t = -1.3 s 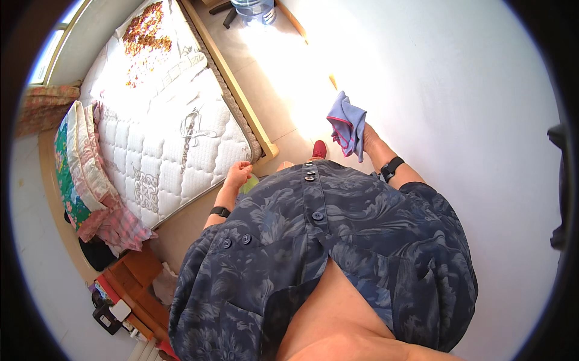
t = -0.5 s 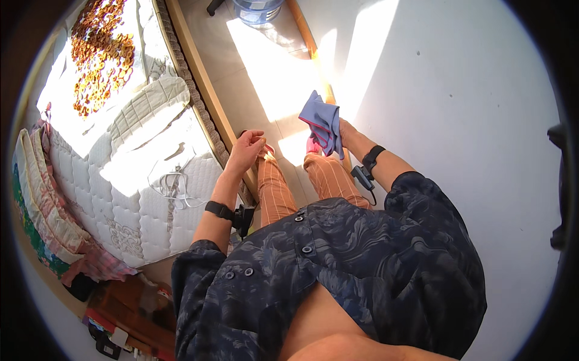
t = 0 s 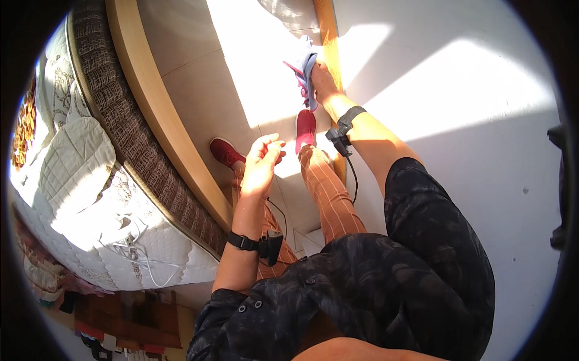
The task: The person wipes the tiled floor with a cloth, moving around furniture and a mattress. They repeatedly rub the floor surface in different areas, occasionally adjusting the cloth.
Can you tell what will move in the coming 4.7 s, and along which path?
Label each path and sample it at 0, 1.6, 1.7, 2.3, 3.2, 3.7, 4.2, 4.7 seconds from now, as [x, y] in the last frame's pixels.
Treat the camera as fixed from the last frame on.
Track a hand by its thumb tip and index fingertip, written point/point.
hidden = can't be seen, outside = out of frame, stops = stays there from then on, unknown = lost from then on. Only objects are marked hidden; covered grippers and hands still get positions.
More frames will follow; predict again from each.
blue cloth with pink trim: [304, 72] [191, 58] [190, 71] [191, 68] [267, 118] [307, 50] [185, 97] [282, 33]
left hand: [276, 144]/[278, 138] [285, 170]/[289, 164] [286, 170]/[290, 164] [296, 175]/[301, 170] [301, 186]/[307, 182] [292, 184]/[297, 179] [292, 189]/[297, 181] [296, 188]/[301, 183]
right hand: [307, 62]/[308, 64] [201, 69]/[187, 61] [198, 83]/[182, 78] [205, 82]/[185, 77] [276, 125]/[270, 116] [305, 58]/[324, 48] [182, 125]/[171, 113] [271, 44]/[276, 29]

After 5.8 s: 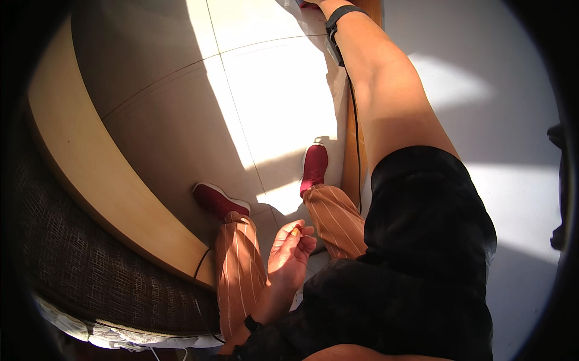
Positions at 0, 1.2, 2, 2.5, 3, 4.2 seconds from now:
blue cloth with pink trim: [301, 4] [296, 93] [256, 96] [240, 56] [203, 130] [308, 79]
left hand: [293, 231]/[299, 223] [313, 243]/[318, 236] [321, 239]/[326, 233] [318, 245]/[324, 238] [312, 245]/[320, 237] [327, 241]/[333, 236]
right hand: outside [309, 107]/[296, 94] [274, 90]/[264, 72] [246, 62]/[239, 42] [217, 132]/[208, 133] [303, 94]/[309, 73]

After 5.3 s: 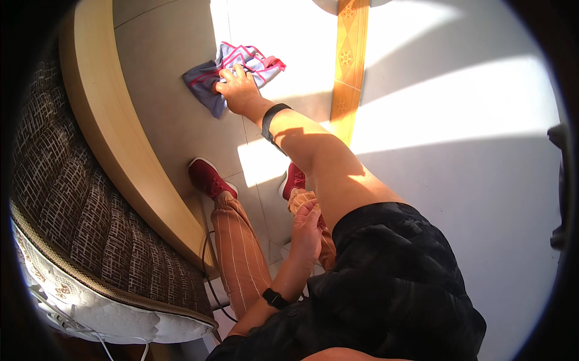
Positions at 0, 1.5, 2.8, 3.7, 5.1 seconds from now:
blue cloth with pink trim: [228, 74] [305, 91] [169, 129] [258, 110] [272, 174]
left hand: [314, 204]/[318, 198] [323, 219]/[328, 216] [306, 238]/[309, 232] [297, 245]/[300, 241] [301, 247]/[303, 245]
right hand: [230, 93]/[217, 91] [297, 82]/[304, 69] [171, 162]/[159, 155] [265, 117]/[256, 113] [272, 184]/[263, 176]

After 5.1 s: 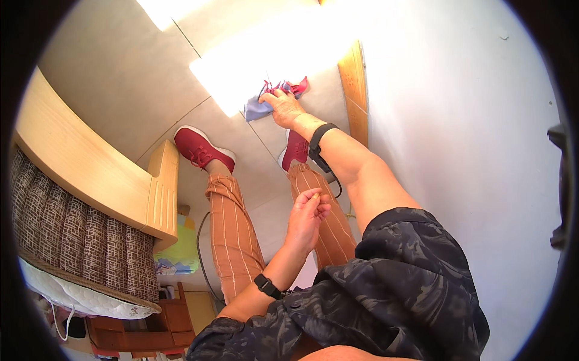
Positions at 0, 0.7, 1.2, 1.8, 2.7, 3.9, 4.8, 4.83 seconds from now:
blue cloth with pink trim: [271, 97] [246, 117] [300, 38] [240, 124] [255, 123] [338, 151] [308, 132] [309, 132]
left hand: [314, 194]/[319, 190] [319, 193]/[321, 187] [327, 198]/[331, 192] [308, 209]/[312, 205] [302, 229]/[305, 225] [296, 236]/[297, 233] stops
right hand: [275, 111]/[260, 102] [261, 130]/[242, 128] [281, 50]/[282, 49] [249, 135]/[237, 134] [264, 136]/[255, 136] [325, 154]/[340, 149] [307, 142]/[317, 130] [306, 139]/[316, 128]

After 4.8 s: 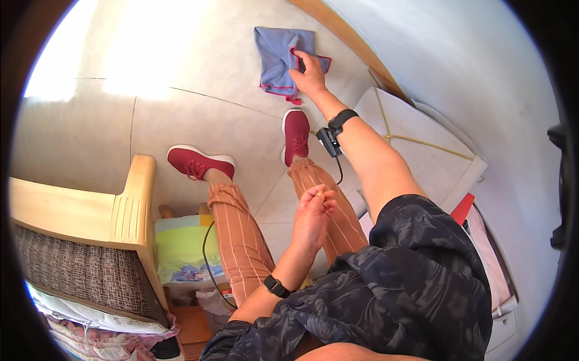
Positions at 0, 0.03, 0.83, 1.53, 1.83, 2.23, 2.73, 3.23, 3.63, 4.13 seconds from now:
blue cloth with pink trim: [285, 60] [286, 59] [247, 121] [234, 71] [227, 165] [187, 101] [242, 169] [273, 91] [278, 128] [217, 116]
left hand: [318, 193]/[322, 186] [318, 193]/[322, 186] [317, 190]/[318, 185] [309, 206]/[311, 200] [313, 207]/[316, 201] [314, 212]/[317, 206] [303, 220]/[302, 211] [312, 230]/[312, 223] [315, 227]/[316, 222] [317, 228]/[317, 223]
right hand: [291, 70]/[295, 52] [288, 69]/[293, 50] [267, 122]/[253, 116] [250, 88]/[247, 75] [243, 154]/[230, 158] [184, 76]/[172, 66] [259, 156]/[244, 160] [290, 91]/[280, 85] [300, 125]/[290, 118] [233, 121]/[220, 114]

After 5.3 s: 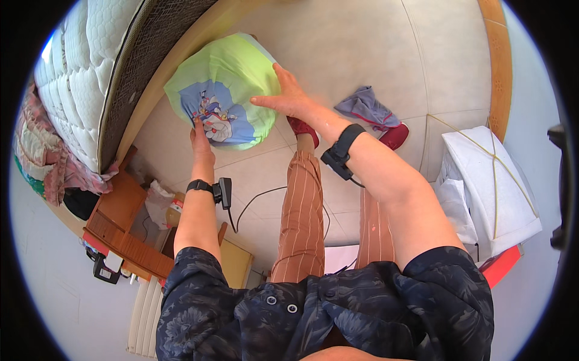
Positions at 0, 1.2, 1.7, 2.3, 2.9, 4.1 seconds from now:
blue cloth with pink trim: [365, 108] [365, 108] [365, 108] [365, 108] [365, 108] [323, 172]
small stool with green cartoon cover: [224, 92] [480, 63] [493, 95] [489, 116] hidden hidden
left hand: [195, 119]/[197, 124] [471, 68]/[436, 45] [407, 184]/[403, 172] [349, 203]/[349, 194] [334, 214]/[336, 210] [311, 146]/[317, 146]
right hand: [253, 102]/[278, 67] [507, 84]/[508, 76] [496, 72]/[501, 61] [369, 181]/[374, 171] [365, 139]/[367, 129] [330, 219]/[325, 207]

